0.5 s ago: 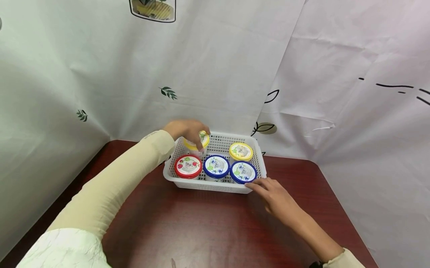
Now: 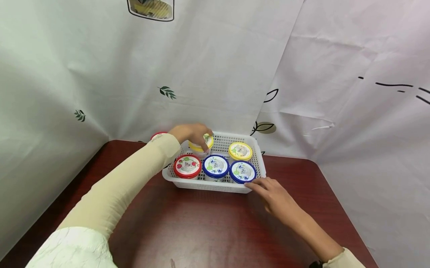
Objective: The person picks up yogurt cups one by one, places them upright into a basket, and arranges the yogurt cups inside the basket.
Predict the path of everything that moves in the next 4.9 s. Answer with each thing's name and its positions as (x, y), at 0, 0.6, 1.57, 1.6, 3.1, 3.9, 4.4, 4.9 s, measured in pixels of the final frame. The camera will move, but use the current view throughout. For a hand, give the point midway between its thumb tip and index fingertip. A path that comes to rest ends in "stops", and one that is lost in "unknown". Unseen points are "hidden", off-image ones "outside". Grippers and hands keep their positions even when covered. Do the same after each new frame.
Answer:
yogurt cup with yellow lid: (201, 146) (207, 147) (214, 149) stops
left hand: (207, 144) (214, 144) (220, 146) (220, 146) (222, 144) (209, 144) (199, 142) (189, 139)

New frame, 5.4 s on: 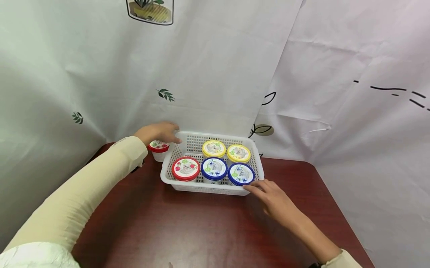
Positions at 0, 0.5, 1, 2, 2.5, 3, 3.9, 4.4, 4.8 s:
yogurt cup with red lid: (159, 148) (159, 148) (158, 148) (159, 148) (158, 149) (159, 150) (156, 147) (156, 143) (155, 139)
left hand: (174, 135) (165, 136) (163, 138) (165, 145) (164, 146) (165, 148) (160, 147) (159, 142) (158, 137)

